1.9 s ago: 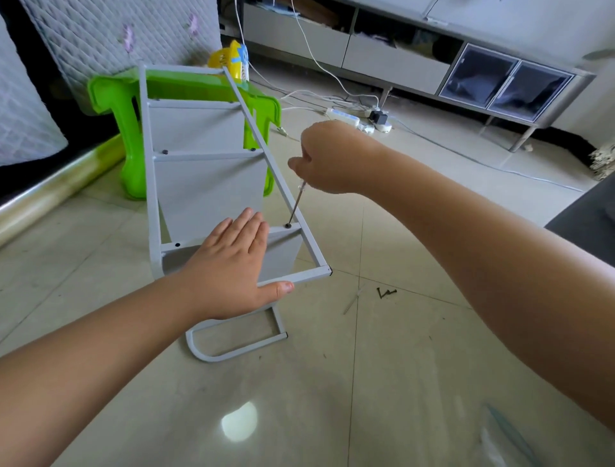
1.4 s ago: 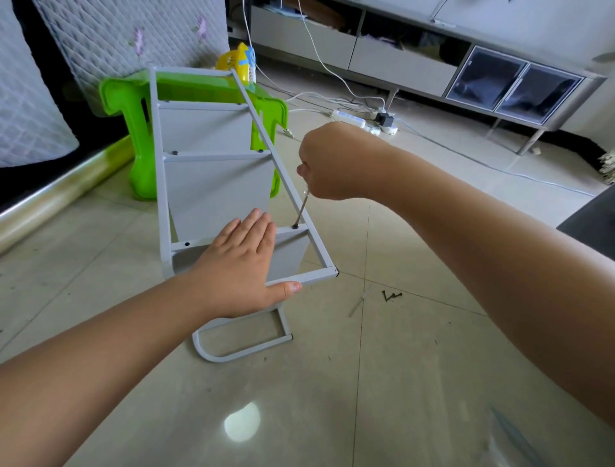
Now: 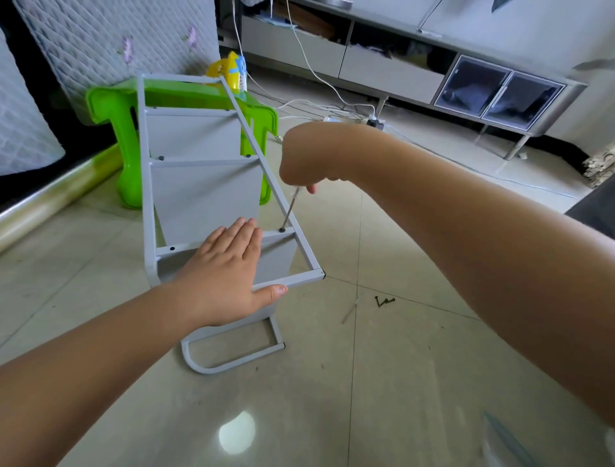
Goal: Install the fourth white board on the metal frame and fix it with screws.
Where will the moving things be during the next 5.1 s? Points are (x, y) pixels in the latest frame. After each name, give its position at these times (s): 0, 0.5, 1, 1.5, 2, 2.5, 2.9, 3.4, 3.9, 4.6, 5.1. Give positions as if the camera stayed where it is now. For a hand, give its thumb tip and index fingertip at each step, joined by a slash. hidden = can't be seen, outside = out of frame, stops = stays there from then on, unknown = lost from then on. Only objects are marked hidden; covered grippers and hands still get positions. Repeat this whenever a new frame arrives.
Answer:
white metal-frame shelf rack: (212, 204) (211, 206) (211, 204) (211, 204) (213, 204) (221, 208) (222, 197) (224, 198) (223, 198) (219, 209) (210, 212)
clear-handled screwdriver: (296, 195) (290, 200) (289, 203) (293, 203) (304, 200) (366, 284) (319, 322) (323, 332) stops
black screw: hidden hidden hidden hidden hidden hidden hidden hidden hidden (273, 200) (227, 226)
left hand: (284, 284)/(262, 216) (289, 277)/(259, 219) (285, 279)/(259, 219) (284, 279)/(258, 220) (294, 279)/(259, 218) (334, 233)/(315, 199) (327, 229)/(308, 207) (324, 230)/(309, 199) (328, 233)/(311, 200) (247, 241)/(246, 210) (186, 255)/(183, 252)
right hand: (294, 160)/(310, 180) (285, 174)/(307, 179) (286, 182)/(294, 183) (291, 177)/(316, 193) (312, 184)/(320, 202) (367, 286)/(367, 295) (329, 334)/(329, 330) (384, 301)/(381, 300) (377, 305)/(378, 302) (279, 199)/(278, 198) (226, 218)/(230, 219)

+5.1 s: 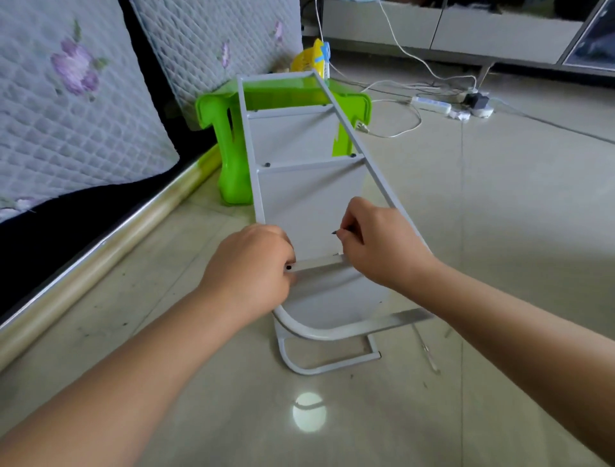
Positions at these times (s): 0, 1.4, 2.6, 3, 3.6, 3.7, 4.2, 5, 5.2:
white metal-frame shelf rack: (317, 217) (303, 219) stops
black screw: (336, 232) (289, 240) (288, 244) (291, 246) (289, 250) stops
left hand: (295, 263)/(290, 259) (287, 273)/(269, 215) (292, 277)/(265, 213) (291, 277)/(266, 215) (292, 283)/(266, 211) stops
right hand: (336, 223)/(340, 225) (288, 235)/(283, 232) (299, 230)/(265, 228) (288, 236)/(272, 242) (301, 250)/(293, 258) (290, 246)/(284, 252) (287, 230)/(280, 228) (296, 254)/(287, 255) (279, 251)/(291, 250)

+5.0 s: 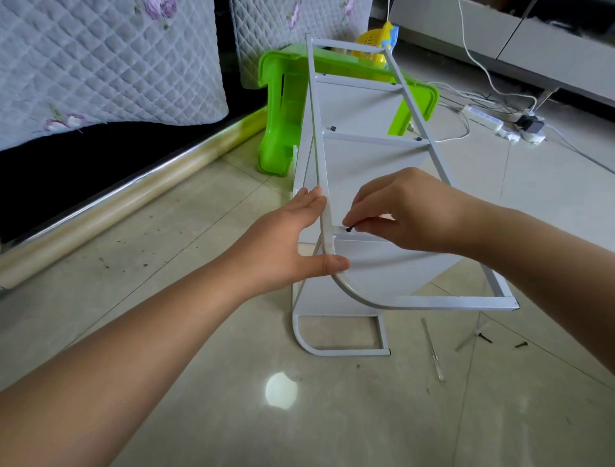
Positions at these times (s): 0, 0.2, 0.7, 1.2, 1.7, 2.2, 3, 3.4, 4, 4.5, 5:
white metal-frame shelf rack: (373, 198) (372, 197) (373, 197) (371, 197) (370, 197) (370, 197) (371, 197) (400, 204) (396, 197) (392, 201) (382, 206)
clear-handled screwdriver: (433, 351) (433, 351) (433, 351) (433, 351) (433, 351) (433, 351) (433, 351) (433, 351) (432, 346) (522, 252) (467, 214)
left hand: (348, 261)/(331, 184) (350, 259)/(332, 185) (345, 253)/(324, 188) (346, 253)/(325, 188) (344, 256)/(325, 188) (345, 253)/(326, 186) (344, 256)/(328, 189) (425, 258)/(395, 193) (497, 261)/(487, 214) (441, 236)/(439, 196) (354, 234)/(347, 175)
right hand: (359, 232)/(346, 231) (341, 224)/(350, 226) (355, 227)/(351, 229) (363, 222)/(344, 227) (363, 220)/(353, 216) (342, 213)/(346, 218) (355, 228)/(347, 221) (480, 225)/(453, 220) (432, 364)/(435, 359) (512, 265)/(501, 259) (452, 210)/(463, 208)

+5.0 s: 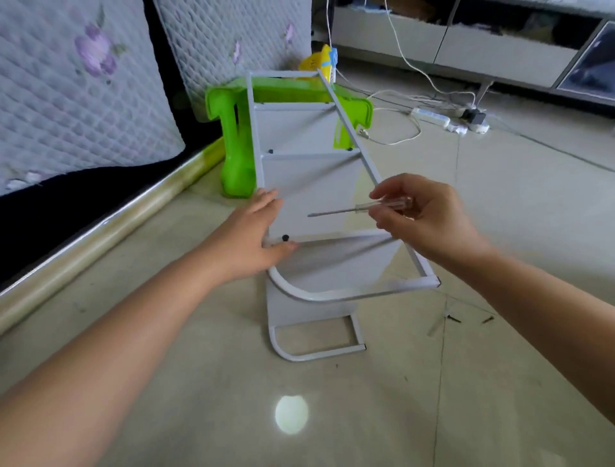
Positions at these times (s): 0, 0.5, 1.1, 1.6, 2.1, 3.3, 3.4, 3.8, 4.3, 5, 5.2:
clear-handled screwdriver: (360, 208) (315, 202) (309, 202) (302, 197) (281, 191) (294, 187) (291, 183) (293, 183) (275, 187) (273, 195) (285, 193)
left hand: (295, 240)/(284, 189) (280, 235)/(268, 191) (271, 229)/(271, 198) (276, 231)/(274, 196) (288, 272)/(266, 194) (286, 266)/(265, 192) (287, 266)/(264, 192) (288, 268)/(265, 194) (287, 269)/(267, 194) (264, 250)/(270, 225) (270, 257)/(269, 242)
right hand: (366, 206)/(367, 203) (332, 176)/(336, 185) (326, 181)/(331, 188) (298, 172)/(322, 181) (276, 169)/(308, 171) (283, 151)/(325, 156) (289, 162)/(303, 158) (284, 148)/(320, 154) (265, 152)/(299, 154) (265, 171)/(304, 173) (290, 159)/(310, 173)

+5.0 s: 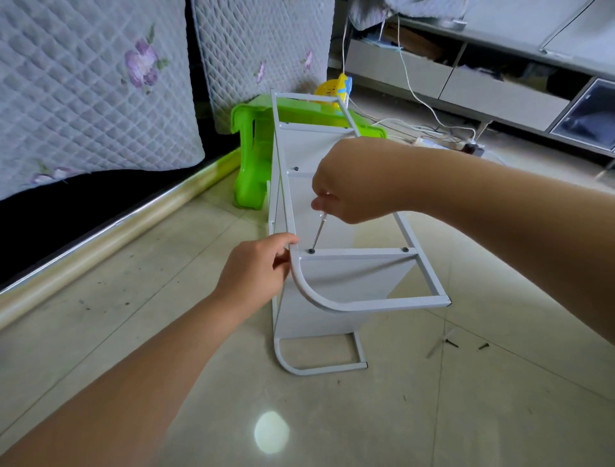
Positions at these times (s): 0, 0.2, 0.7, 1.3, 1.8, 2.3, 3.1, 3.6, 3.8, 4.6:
clear-handled screwdriver: (323, 218) (331, 217) (336, 220) (344, 217) (339, 218) (329, 212) (325, 208) (333, 213) (331, 211) (330, 209)
left hand: (288, 264)/(295, 241) (294, 271)/(294, 256) (286, 263)/(282, 254) (288, 263)/(285, 255) (285, 262)/(286, 255) (285, 265)/(287, 257) (281, 253)/(293, 245) (305, 271)/(295, 235) (304, 265)/(295, 231) (305, 259)/(296, 228)
right hand: (308, 193)/(344, 198) (328, 183)/(349, 198) (332, 184)/(362, 193) (342, 183)/(367, 202) (339, 187)/(363, 196) (305, 176)/(345, 179) (312, 173)/(330, 180) (316, 175)/(356, 189) (333, 191)/(333, 195) (309, 169)/(349, 182)

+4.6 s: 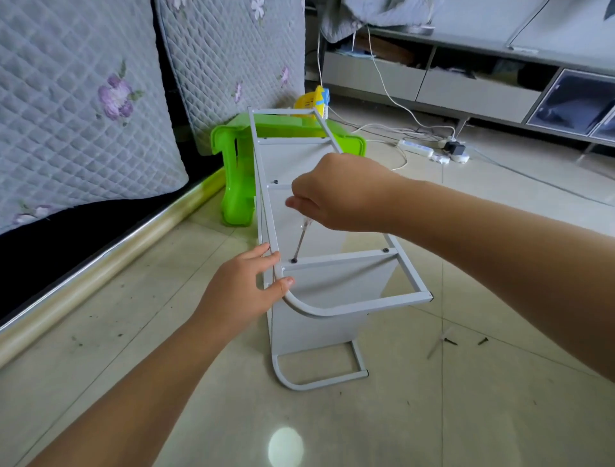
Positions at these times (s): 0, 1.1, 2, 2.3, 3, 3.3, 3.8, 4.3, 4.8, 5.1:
white metal-frame shelf rack: (317, 239) (337, 235) (336, 239) (289, 240) (302, 236) (320, 243) (375, 274) (384, 315) (348, 319) (347, 325)
clear-handled screwdriver: (306, 225) (417, 371) (415, 374) (415, 374) hidden hidden hidden hidden hidden hidden
black screw: (293, 260) (198, 289) (198, 289) (198, 289) (198, 289) hidden hidden hidden hidden hidden
left hand: (290, 275)/(280, 244) (437, 286)/(395, 243) (374, 258)/(369, 268) (343, 267)/(334, 273) (335, 256)/(311, 255) (321, 264)/(304, 272) (392, 276)/(352, 275) (322, 328)/(310, 348) (310, 378)/(258, 344) (366, 408)/(351, 371)
right hand: (281, 188)/(321, 198) (432, 385)/(430, 391) (384, 342)/(378, 356) (350, 365)/(339, 356) (372, 346)/(368, 349) (407, 347)/(405, 350) (468, 369)/(458, 366) (499, 359)/(487, 345) (448, 383)/(440, 373) (451, 398)/(441, 363)

